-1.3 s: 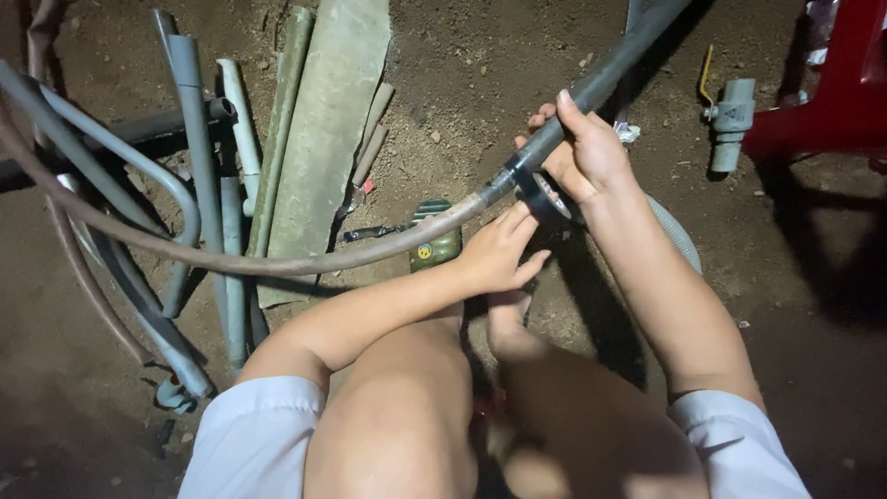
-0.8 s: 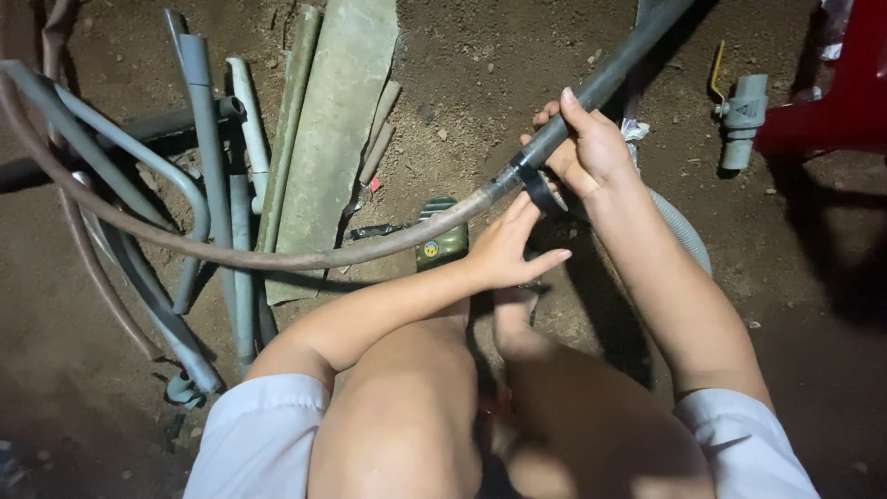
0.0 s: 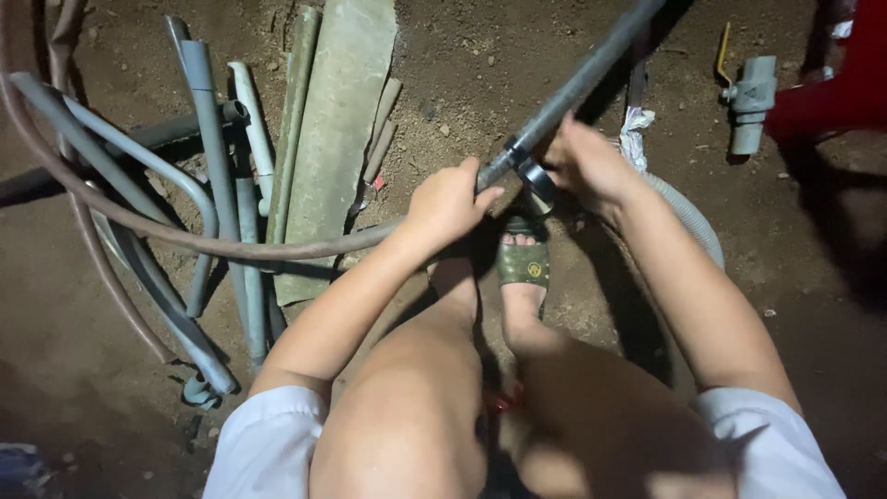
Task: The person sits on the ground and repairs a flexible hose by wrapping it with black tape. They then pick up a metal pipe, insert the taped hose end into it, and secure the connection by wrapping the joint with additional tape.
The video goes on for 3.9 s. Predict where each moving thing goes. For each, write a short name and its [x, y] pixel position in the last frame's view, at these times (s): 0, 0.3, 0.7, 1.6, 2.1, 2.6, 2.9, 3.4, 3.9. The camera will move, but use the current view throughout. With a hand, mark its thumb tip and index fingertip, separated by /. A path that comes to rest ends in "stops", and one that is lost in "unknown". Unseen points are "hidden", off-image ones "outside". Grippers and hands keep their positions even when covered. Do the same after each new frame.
black tape roll: [535, 180] [547, 176] [544, 186] [491, 149] [486, 150] [485, 174] [492, 189] [485, 190] [496, 198]
dark gray metal pipe: [582, 80] [588, 80] [598, 89] [589, 71] [589, 71] [603, 72] [611, 73] [619, 62] [620, 66]
long brownish flexible hose: [208, 245] [211, 245] [223, 255] [214, 246] [219, 246] [219, 267] [215, 279] [215, 292] [217, 295]
left hand: [494, 194]/[471, 186] [496, 198]/[478, 187] [503, 217]/[484, 207] [474, 165]/[475, 106] [481, 164]/[489, 142] [484, 167]/[490, 159] [512, 140]/[500, 163] [511, 148]/[487, 159] [513, 171]/[480, 174]
right hand: [562, 122]/[538, 126] [527, 211]/[528, 169] [530, 214]/[520, 160] [507, 191]/[490, 154] [520, 184]/[509, 150] [550, 88]/[555, 114] [541, 113]/[555, 137] [538, 120]/[556, 143] [540, 124]/[548, 141]

